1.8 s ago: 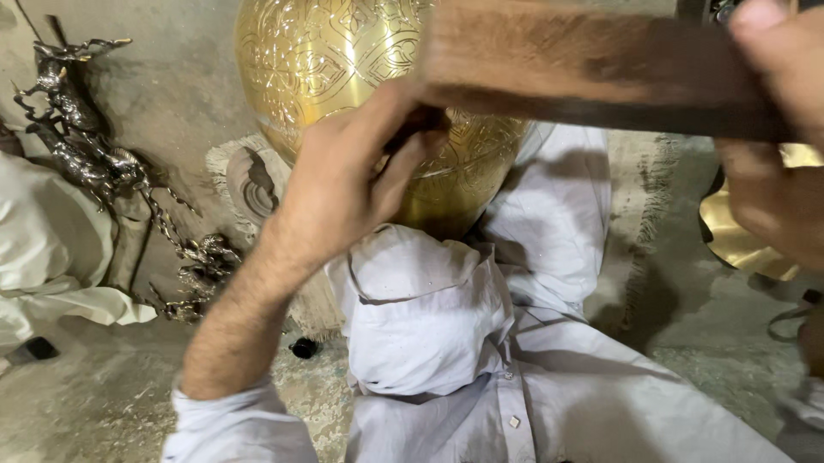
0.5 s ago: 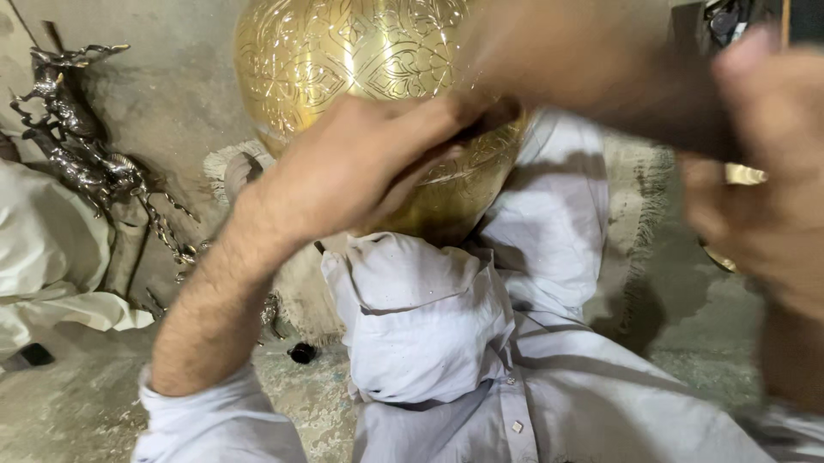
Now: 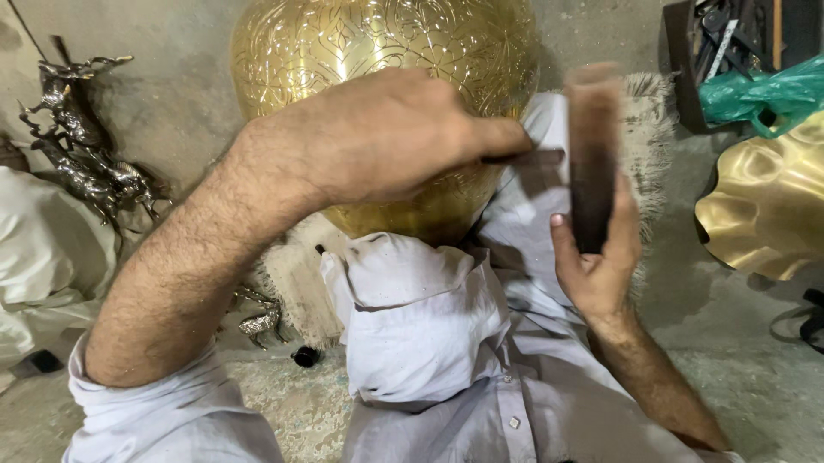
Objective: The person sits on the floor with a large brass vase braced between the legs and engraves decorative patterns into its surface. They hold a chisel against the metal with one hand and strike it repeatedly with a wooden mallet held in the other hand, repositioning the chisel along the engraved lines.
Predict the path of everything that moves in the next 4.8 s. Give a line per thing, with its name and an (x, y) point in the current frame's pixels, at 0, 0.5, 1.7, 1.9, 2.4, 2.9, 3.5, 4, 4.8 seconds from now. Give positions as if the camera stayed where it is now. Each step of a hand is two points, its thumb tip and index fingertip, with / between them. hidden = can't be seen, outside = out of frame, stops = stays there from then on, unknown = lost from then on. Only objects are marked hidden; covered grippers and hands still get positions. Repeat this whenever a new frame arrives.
flat wooden mallet: (594, 165) (672, 138) (555, 170) (510, 232) (596, 112) (579, 151) (549, 121) (508, 212) (453, 124)
small metal chisel: (509, 158) (496, 138) (396, 162) (384, 165) (246, 160) (282, 175) (389, 149) (409, 151) hidden
left hand: (448, 142)/(507, 139) (473, 161)/(499, 130) (398, 173)/(424, 147) (407, 193)/(408, 154) (283, 160)/(238, 142) (309, 182)/(277, 156) (416, 138)/(382, 133) (417, 167)/(391, 148) (408, 153)/(408, 132)
right hand: (560, 221)/(614, 175) (595, 212)/(681, 162) (670, 146)/(646, 92) (615, 162)/(526, 139) (565, 185)/(609, 109) (550, 171)/(570, 122) (591, 168)/(596, 99) (572, 212)/(486, 201) (611, 159)/(522, 136)

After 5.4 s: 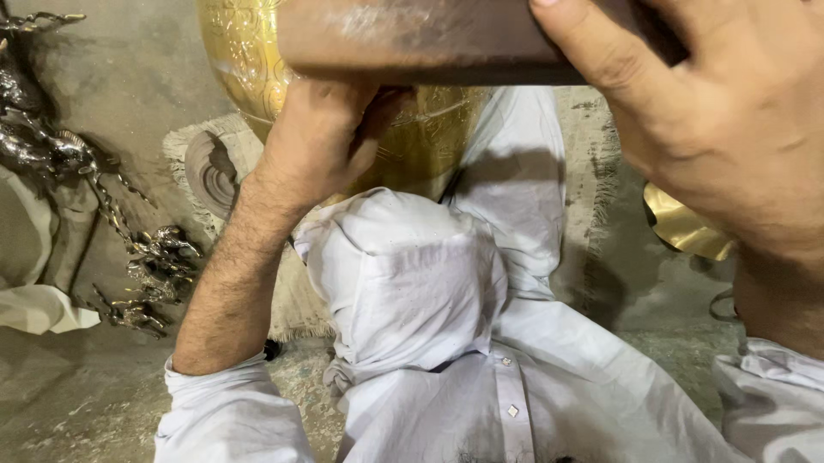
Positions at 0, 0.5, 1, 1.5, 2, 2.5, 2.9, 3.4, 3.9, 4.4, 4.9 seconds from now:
flat wooden mallet: (496, 36) (540, 29) (690, 78) (519, 88) (472, 117) (710, 48) (564, 81) (576, 121) (561, 151) (561, 135) (569, 135)
small metal chisel: hidden (429, 75) (477, 81) (378, 95) (404, 82) (432, 69) (460, 77) (466, 87) (221, 5) (208, 139) (215, 124)
left hand: (396, 107)/(398, 61) (427, 97)/(432, 53) (427, 88)/(463, 67) (399, 111)/(389, 82) (371, 139)/(384, 116) (420, 104)/(427, 61) (422, 101)/(439, 74) (442, 108)/(479, 71) (275, 34)/outside (231, 126)/(194, 99) (234, 104)/(201, 70)
right hand: (633, 64)/(568, 17) (618, 63)/outside (583, 161)/(668, 115) (558, 153)/(562, 73) (608, 116)/(528, 63) (640, 113)/(717, 17) (585, 142)/(641, 76) (539, 182)/(598, 126) (521, 190)/(576, 139) (520, 152)/(564, 101) (528, 147)/(571, 97)

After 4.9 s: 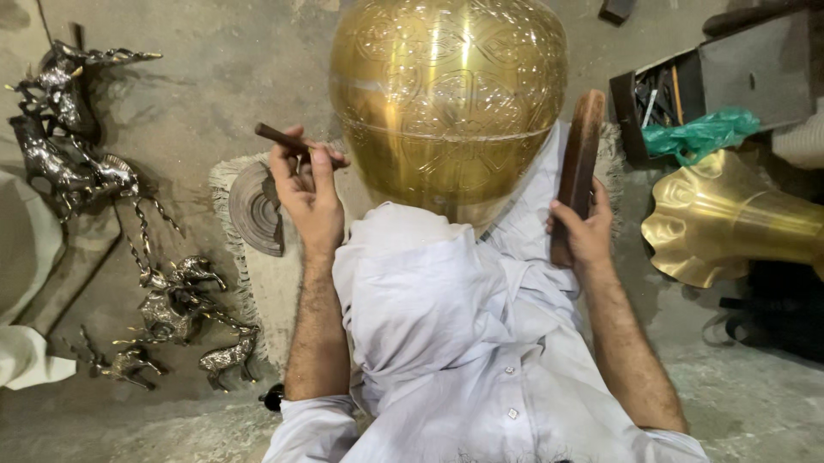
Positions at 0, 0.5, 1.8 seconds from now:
flat wooden mallet: (577, 177) (594, 201) (582, 218)
small metal chisel: (296, 144) (292, 195) (294, 245)
large engraved brass vase: (447, 103) (447, 103) (421, 114)
left hand: (319, 127)/(293, 98) (298, 175)/(298, 161) (296, 277)/(289, 259)
right hand: (547, 186)/(577, 148) (567, 221)/(601, 191) (396, 272)/(400, 232)

